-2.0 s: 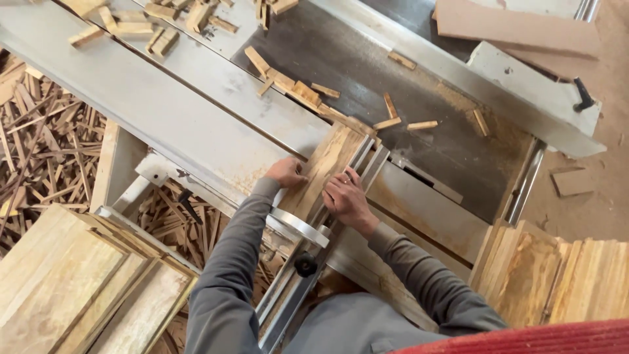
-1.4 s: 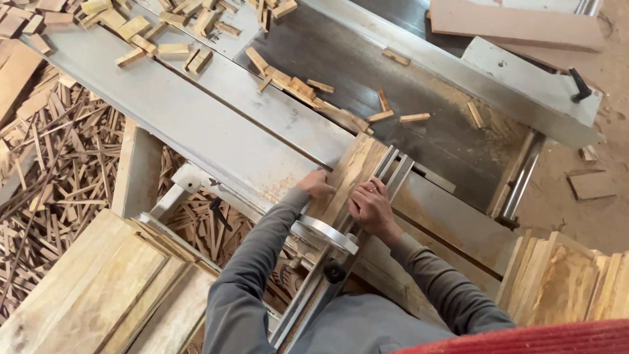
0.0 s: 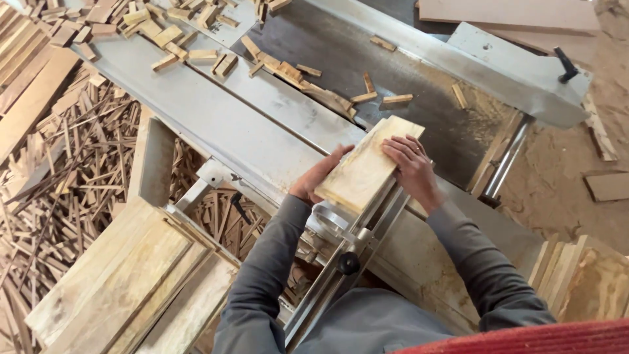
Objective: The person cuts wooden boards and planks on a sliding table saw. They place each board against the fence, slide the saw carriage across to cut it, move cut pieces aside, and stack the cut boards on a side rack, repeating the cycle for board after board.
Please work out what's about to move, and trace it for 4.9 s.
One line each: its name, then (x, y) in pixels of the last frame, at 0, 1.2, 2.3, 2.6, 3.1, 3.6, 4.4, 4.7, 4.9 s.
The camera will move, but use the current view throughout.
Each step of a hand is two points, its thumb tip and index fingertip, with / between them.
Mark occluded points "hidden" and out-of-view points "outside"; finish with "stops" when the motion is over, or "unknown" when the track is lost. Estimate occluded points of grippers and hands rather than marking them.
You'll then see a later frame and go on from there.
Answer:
yellowish wooden board: (371, 163) (365, 183) (369, 188) (368, 189) (367, 191) (368, 184) stops
brown-grained wooden boards: (366, 177) (365, 186) (367, 188) (366, 190) (364, 191) (366, 184) stops
left hand: (346, 155)/(357, 148) (346, 202)/(346, 178) (334, 214)/(334, 207) (336, 211)/(333, 207) (350, 196)/(336, 199) (353, 196)/(339, 198) (347, 191)/(334, 193) stops
right hand: (392, 163)/(385, 147) (389, 157)/(395, 148) (388, 156)/(400, 151) (395, 155)/(400, 151) (369, 182)/(372, 168) (358, 188)/(359, 178) (359, 186)/(361, 180) (361, 189)/(366, 191) (361, 189)/(367, 192)

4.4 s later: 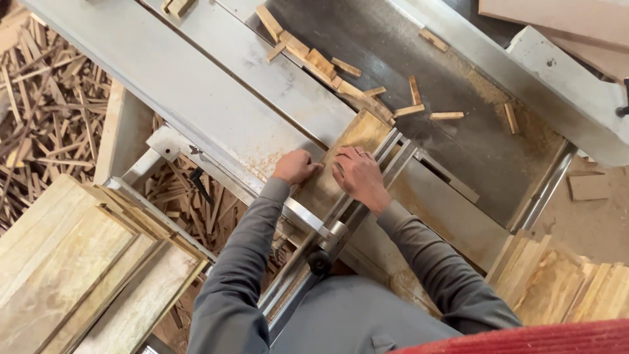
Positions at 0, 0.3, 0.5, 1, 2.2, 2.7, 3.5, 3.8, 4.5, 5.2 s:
yellowish wooden board: (342, 162) (343, 159) (343, 158) (343, 158) (410, 104) (396, 71) (400, 81) (392, 72) (345, 34) (255, 25)
left hand: (321, 167)/(307, 168) (321, 165)/(306, 167) (321, 164)/(306, 165) (320, 164)/(307, 163) (296, 159)/(305, 167) (267, 226)/(273, 220) (283, 296)/(261, 284) (283, 294)/(262, 285) (284, 292)/(264, 286) (293, 291)/(280, 292)
right hand: (334, 168)/(337, 160) (336, 170)/(342, 173) (336, 171)/(343, 174) (334, 170)/(342, 174) (448, 93)/(455, 78) (427, 72)/(426, 63) (452, 84)/(429, 79) (444, 74)/(421, 70) (400, 36)/(374, 28) unknown

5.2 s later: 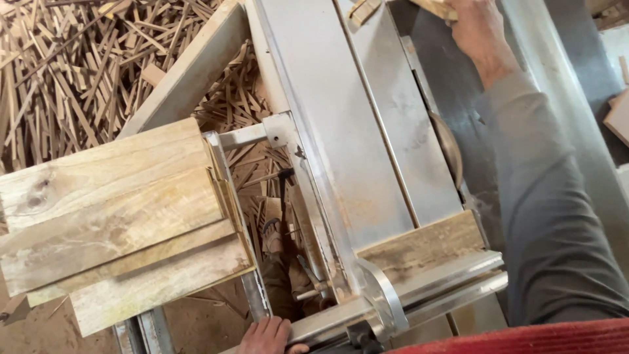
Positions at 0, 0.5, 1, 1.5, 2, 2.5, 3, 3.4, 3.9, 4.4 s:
yellowish wooden board: (440, 87) (386, 46) (506, 57) (599, 254) (572, 240) (540, 223) (418, 246) (415, 246) (451, 237) (385, 209)
brown-grained wooden boards: (421, 248) (421, 248) (421, 248) (421, 248) (421, 248) (421, 248) (417, 255) (414, 252) (451, 248) (388, 231)
sliding saw carriage with fence: (393, 202) (396, 203) (394, 202) (396, 206) (387, 199) (397, 215) stops
left hand: (301, 337)/(284, 325) (296, 327)/(287, 325) (294, 338)/(281, 324) (286, 335)/(273, 320) (282, 328)/(271, 316) (313, 257)/(322, 254) (370, 227)/(368, 232) (376, 236)/(370, 237) (332, 233)/(341, 224) (273, 339)/(202, 301)

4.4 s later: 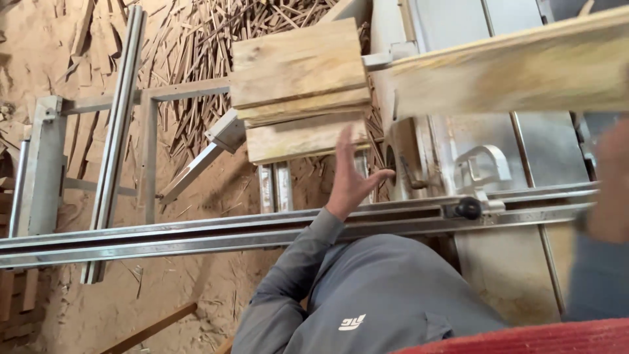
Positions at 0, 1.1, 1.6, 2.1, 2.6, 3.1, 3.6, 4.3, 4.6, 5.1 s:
yellowish wooden board: (511, 74) (297, 33) (301, 42) (301, 42) (301, 42) hidden hidden hidden hidden hidden
brown-grained wooden boards: (511, 90) (300, 51) (303, 60) (303, 60) (303, 60) hidden hidden hidden hidden hidden
bundle of pale cut boards: (307, 139) (307, 139) (307, 139) (308, 143) (298, 86) (297, 53) (290, 23) hidden hidden hidden
sliding saw carriage with fence: (506, 143) (506, 143) (506, 143) (506, 143) (506, 143) (506, 143) (506, 143) (505, 165) stops
left hand: (391, 174)/(349, 127) (251, 48)/(229, 29) (231, 84)/(221, 76) (276, 156)/(272, 145) (257, 129)/(220, 83) (249, 75)/(236, 49) (240, 25)/(238, 31) (347, 260)/(373, 241) (363, 267)/(386, 251) (381, 259)/(398, 247)
right hand: outside/(620, 49) (338, 11)/(350, 23) (385, 29)/(382, 36) (353, 138)/(369, 131) (365, 102)/(399, 60) (361, 44)/(375, 25) outside outside outside outside

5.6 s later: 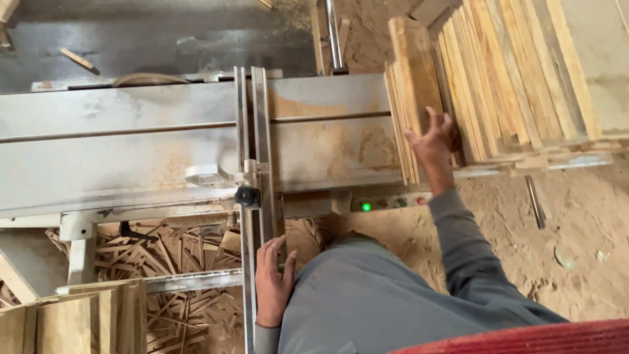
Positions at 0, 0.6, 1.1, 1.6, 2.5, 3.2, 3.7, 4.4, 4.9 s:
bundle of golden-brown boards: (418, 84) (360, 102) (286, 60) (271, 79) (198, 40) (216, 106) (218, 112) (225, 118) (227, 120)
curved metal flip stop: (208, 175) (208, 175) (208, 175) (208, 175) (208, 175) (208, 175) (208, 175) (225, 174) (227, 162)
left hand: (293, 253)/(281, 236) (326, 191)/(316, 166) (307, 84)/(274, 74) (293, 120)/(261, 64) (163, 100)/(156, 88) (227, 160)/(211, 149) (219, 172)/(213, 165) (203, 185)/(196, 168) (200, 176)/(191, 154)
right hand: (407, 129)/(431, 105) (382, 149)/(367, 146) (338, 155)/(330, 126) (304, 171)/(306, 122) outside (217, 72)/(215, 58) (225, 88)/(220, 62) (228, 95)/(223, 64) (231, 97)/(229, 72)

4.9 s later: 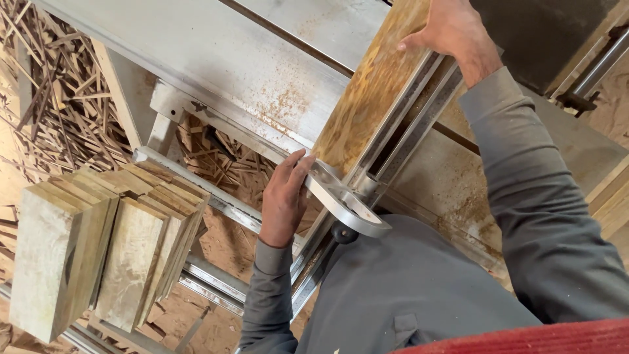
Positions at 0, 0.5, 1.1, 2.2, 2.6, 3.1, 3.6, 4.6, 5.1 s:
bundle of golden-brown boards: (374, 87) (374, 78) (374, 75) (362, 79) (327, 59) (285, 41) (291, 39) (361, 90) (416, 69)
sliding saw carriage with fence: (319, 74) (319, 74) (307, 58) (298, 52) (274, 33) (233, 13) (236, 17) (307, 57) (333, 126)
curved metal flip stop: (344, 200) (311, 121) stops
left hand: (306, 177)/(311, 154) (289, 151)/(297, 126) (361, 99)/(352, 76) (354, 98)/(349, 82) (322, 79)/(318, 73) (281, 57)/(278, 54) (280, 60)/(275, 53) (361, 76)/(358, 70) (354, 95)/(364, 49)
right hand: (400, 50)/(423, 4) (398, 48)/outside (359, 153)/(360, 149) (339, 152)/(342, 150) (306, 127)/(310, 127) (264, 107)/(272, 108) (275, 111)/(281, 118) (354, 144)/(362, 144) (398, 98)/(411, 63)

